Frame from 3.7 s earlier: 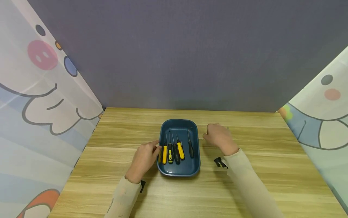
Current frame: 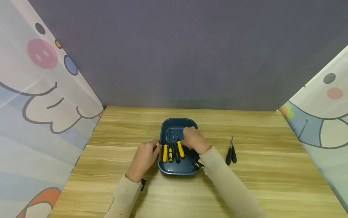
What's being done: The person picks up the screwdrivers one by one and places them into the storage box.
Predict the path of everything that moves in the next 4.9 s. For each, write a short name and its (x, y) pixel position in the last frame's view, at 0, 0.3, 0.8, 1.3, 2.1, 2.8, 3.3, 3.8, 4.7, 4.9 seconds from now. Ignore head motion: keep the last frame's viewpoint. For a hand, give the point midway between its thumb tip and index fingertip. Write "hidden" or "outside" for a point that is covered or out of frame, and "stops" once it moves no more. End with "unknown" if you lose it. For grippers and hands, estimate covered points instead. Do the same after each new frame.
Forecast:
long black screwdriver: (230, 151) (230, 151) (230, 151) (230, 151) (230, 152) (227, 149) (212, 140) (190, 136) (184, 147) (184, 147)
right hand: (183, 146) (187, 143) (206, 143) (228, 151) (233, 158) (231, 155) (215, 146) (191, 141) (185, 143) (192, 142)

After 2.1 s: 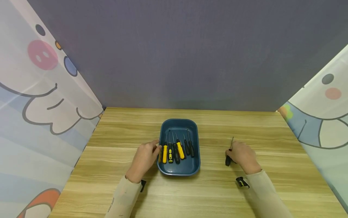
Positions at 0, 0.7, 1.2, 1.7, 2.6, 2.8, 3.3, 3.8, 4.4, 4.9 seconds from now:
long black screwdriver: (229, 153) (227, 149) (212, 140) (190, 136) (184, 147) stops
short black flathead screwdriver: (236, 154) (236, 154) (236, 154) (236, 154) (236, 154) (236, 154) (236, 154) (236, 154) (238, 154) (231, 148)
right hand: (232, 158) (230, 155) (215, 146) (191, 142) (185, 144) (192, 143) (219, 147) (242, 156) (242, 158) (235, 151)

